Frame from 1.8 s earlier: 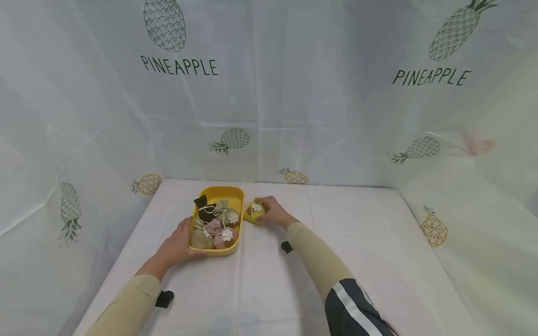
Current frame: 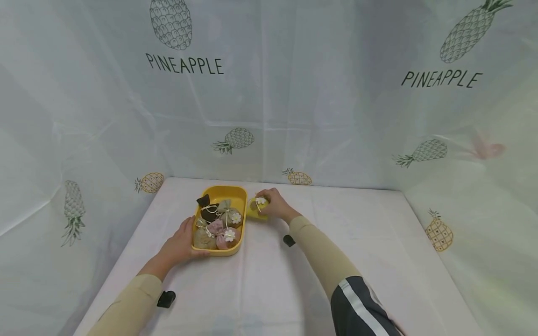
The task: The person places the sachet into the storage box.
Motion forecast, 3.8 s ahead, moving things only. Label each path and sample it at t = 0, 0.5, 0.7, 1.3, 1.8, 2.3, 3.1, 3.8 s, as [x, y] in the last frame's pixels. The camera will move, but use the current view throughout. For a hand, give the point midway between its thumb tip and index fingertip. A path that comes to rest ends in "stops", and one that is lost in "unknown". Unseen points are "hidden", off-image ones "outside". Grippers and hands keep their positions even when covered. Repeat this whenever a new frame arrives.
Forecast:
yellow sachet with white flower: [258, 208] [258, 199] [255, 194] [233, 190] [229, 190] [227, 193] stops
right hand: [257, 208] [257, 200] [254, 195] [232, 189] [228, 190] [224, 195] [227, 198] [233, 201]

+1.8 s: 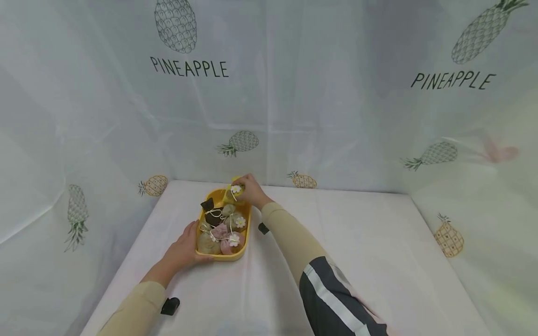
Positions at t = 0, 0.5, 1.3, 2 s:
right hand: [232, 193] [228, 199] [231, 201] [237, 205]

